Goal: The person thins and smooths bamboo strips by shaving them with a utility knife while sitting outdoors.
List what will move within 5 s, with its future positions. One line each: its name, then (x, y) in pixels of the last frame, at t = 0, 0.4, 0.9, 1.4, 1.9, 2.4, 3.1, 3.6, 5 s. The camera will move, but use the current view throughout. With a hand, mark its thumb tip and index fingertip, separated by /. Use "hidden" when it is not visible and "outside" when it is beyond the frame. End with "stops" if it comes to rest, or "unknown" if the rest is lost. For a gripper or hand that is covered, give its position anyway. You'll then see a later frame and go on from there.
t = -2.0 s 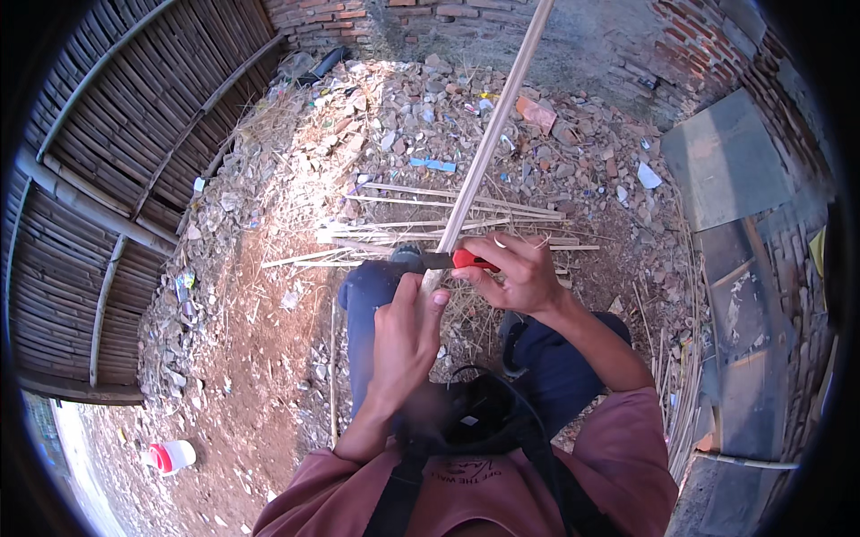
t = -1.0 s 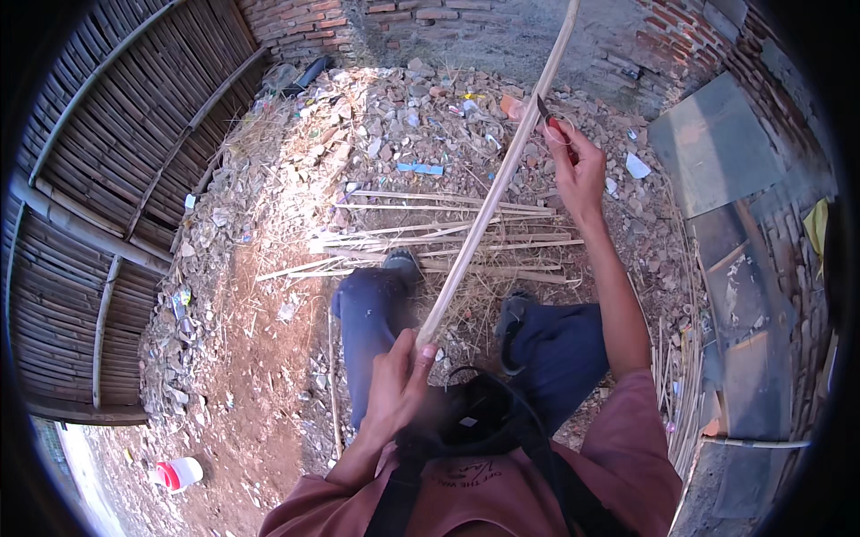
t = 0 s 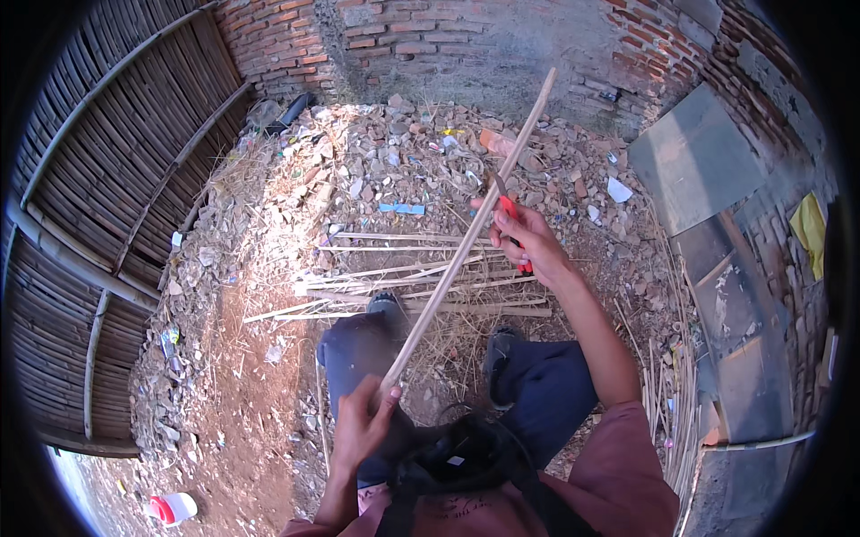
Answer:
long pale bamboo strip: (473, 234) (480, 245) (469, 262) (466, 241) (443, 217) (435, 220) (425, 223) (424, 219) (442, 214)
red utility knife: (511, 215) (525, 208) (530, 213) (512, 226) (437, 299) (423, 318) (419, 322) (417, 323) (497, 203)
left hand: (397, 389)/(385, 398) (398, 392)/(379, 380) (421, 354)/(401, 322) (420, 325)/(418, 319) (419, 331)/(406, 321) (420, 338)/(412, 327) (429, 342)/(414, 339) (427, 337)/(415, 358) (431, 344)/(398, 376)
right hand: (497, 212)/(478, 206) (501, 211)/(487, 207) (503, 208)/(499, 216) (495, 231)/(493, 227) (431, 320)/(438, 297) (426, 332)/(422, 309) (423, 337)/(416, 313) (425, 336)/(411, 310) (485, 223)/(488, 202)

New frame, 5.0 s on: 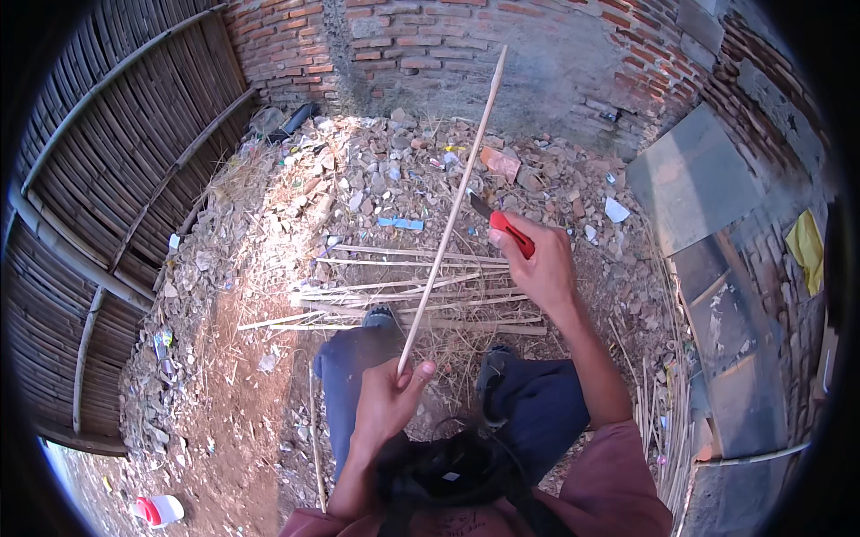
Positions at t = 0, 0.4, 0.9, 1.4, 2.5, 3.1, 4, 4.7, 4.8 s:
long pale bamboo strip: (447, 234) (441, 249) (440, 237) (443, 231) (453, 223) (450, 224) (472, 261) (476, 251) (484, 255)
red utility knife: (503, 224) (503, 241) (431, 330) (433, 327) (445, 310) (449, 296) (495, 252) (499, 262) (504, 261)
left hand: (431, 361)/(398, 391) (415, 356)/(398, 371) (429, 346)/(414, 333) (436, 340)/(423, 329) (439, 333)/(419, 347) (426, 343)/(405, 356) (419, 386)/(402, 402) (434, 353)/(432, 342) (441, 359)/(437, 344)
right hand: (490, 244)/(494, 223) (500, 250)/(499, 243) (430, 341)/(429, 319) (433, 338)/(435, 316) (436, 325)/(443, 300) (445, 304)/(449, 286) (473, 260)/(462, 251) (472, 273)/(459, 267) (473, 272)/(461, 260)

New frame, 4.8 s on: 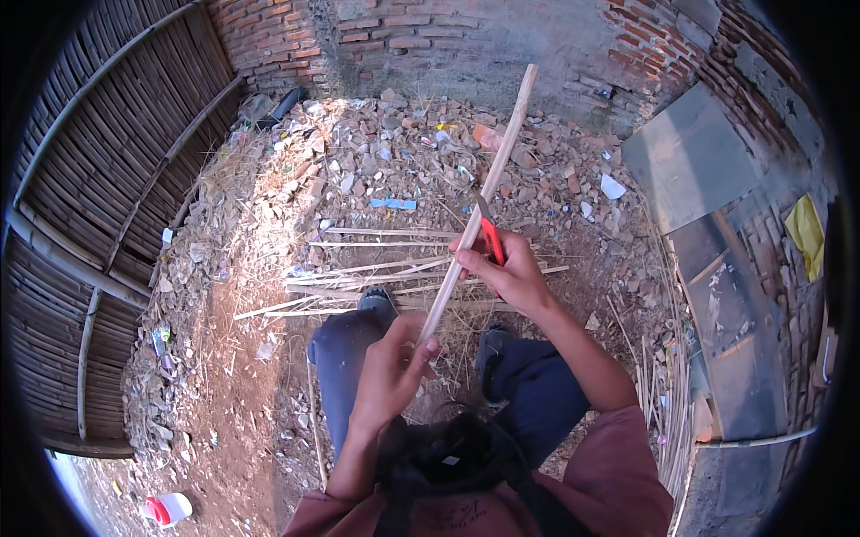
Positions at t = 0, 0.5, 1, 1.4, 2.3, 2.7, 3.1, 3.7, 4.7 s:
long pale bamboo strip: (470, 232) (459, 228) (429, 207) (417, 215) (422, 203) (428, 200) (438, 207) (425, 208) (432, 195)
red utility knife: (492, 238) (495, 212) (431, 299) (422, 309) (425, 298) (431, 290) (475, 239) (416, 319) (421, 303)
left hand: (430, 341)/(426, 326) (417, 359)/(411, 364) (437, 329)/(421, 316) (439, 323)/(428, 318) (439, 321)/(407, 332) (436, 327)/(401, 340) (430, 347)/(400, 365) (427, 334)/(408, 328) (426, 321)/(404, 329)
right hand: (459, 250)/(447, 238) (482, 222)/(471, 209) (422, 317)/(426, 289) (418, 331)/(419, 297) (426, 313)/(425, 286) (431, 299)/(432, 275) (465, 255)/(472, 231) (416, 330)/(413, 308) (420, 317)/(421, 292)

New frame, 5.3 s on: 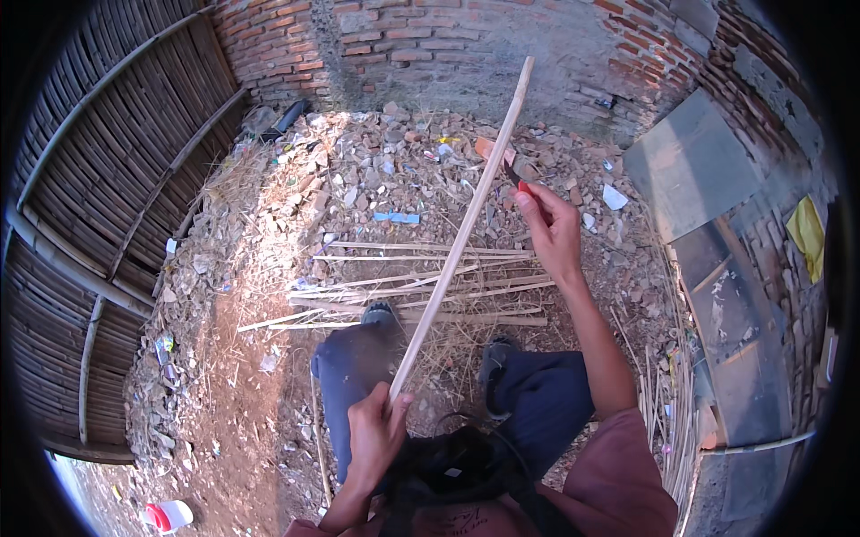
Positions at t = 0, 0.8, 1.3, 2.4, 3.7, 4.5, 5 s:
long pale bamboo strip: (464, 238) (487, 260) (478, 239) (448, 237) (455, 264) (460, 285) (450, 270)
red utility knife: (523, 188) (520, 233) (498, 263) (439, 322) (495, 233) (521, 235) (502, 258)
left hand: (410, 391)/(388, 412) (410, 402)/(391, 391) (434, 363)/(436, 352) (433, 343)/(427, 324) (419, 381)/(408, 388) (419, 403)/(405, 408) (438, 337)/(433, 321)
right hand: (515, 201)/(514, 192) (494, 237)/(483, 229) (471, 271)/(462, 254) (435, 334)/(440, 311) (476, 249)/(484, 237) (490, 243)/(482, 237) (473, 264)/(468, 253)

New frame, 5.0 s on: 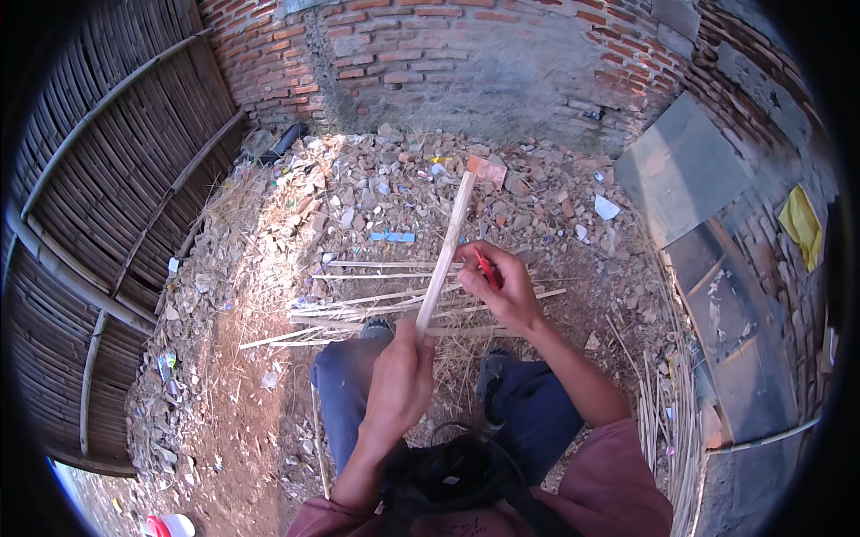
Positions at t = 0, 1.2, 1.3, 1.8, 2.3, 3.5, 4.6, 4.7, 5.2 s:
long pale bamboo strip: (437, 281) (417, 278) (418, 280) (411, 299) (420, 299) (410, 307) (418, 313) (418, 313) (398, 317)
red utility knife: (485, 267) (427, 305) (439, 288) (471, 260) (432, 311) (428, 322) (436, 324) (436, 324) (430, 299)
left hand: (428, 343)/(423, 329) (417, 319)/(409, 323) (415, 326)/(408, 335) (403, 342)/(402, 360) (415, 344)/(415, 345) (403, 352)/(403, 366) (401, 360)/(410, 381) (402, 359)/(409, 384) (386, 360)/(392, 390)
right hand: (458, 273)/(454, 264) (423, 319)/(425, 297) (440, 288)/(443, 268) (466, 268)/(467, 258) (429, 325)/(431, 301) (427, 332)/(427, 310) (426, 342)/(429, 317) (427, 341)/(431, 316) (422, 309)/(430, 292)

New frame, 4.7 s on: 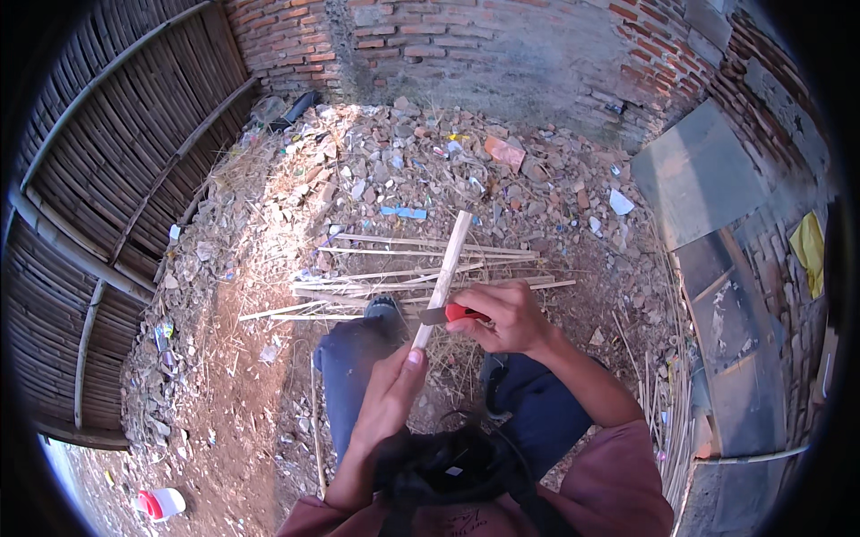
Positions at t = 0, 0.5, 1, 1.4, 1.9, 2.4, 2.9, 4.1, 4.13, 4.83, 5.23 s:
long pale bamboo strip: (438, 298) (416, 301) (395, 313) (424, 303) (421, 298) (411, 309) (431, 314) (422, 338) (418, 337) (439, 333) (440, 334)
red utility knife: (457, 311) (452, 285) (481, 254) (438, 327) (439, 315) (517, 223) (489, 263) (504, 245) (503, 245) (537, 253) (535, 254)
left hand: (418, 347)/(422, 373) (401, 347)/(404, 379) (371, 359)/(376, 392) (411, 354)/(414, 386) (423, 340)/(425, 351) (408, 353)/(406, 382) (418, 353)/(417, 385) (404, 425)/(409, 415) (406, 419)/(411, 409) (414, 423)/(419, 413) (413, 424)/(424, 409)
right hand: (446, 330)/(451, 303) (443, 295)/(452, 276) (476, 268)/(476, 255) (430, 345)/(435, 320) (437, 328)/(441, 307) (516, 226)/(516, 226) (474, 275)/(466, 254) (489, 255)/(473, 256) (492, 254)/(474, 256) (504, 245)/(505, 232) (504, 246)/(504, 246)

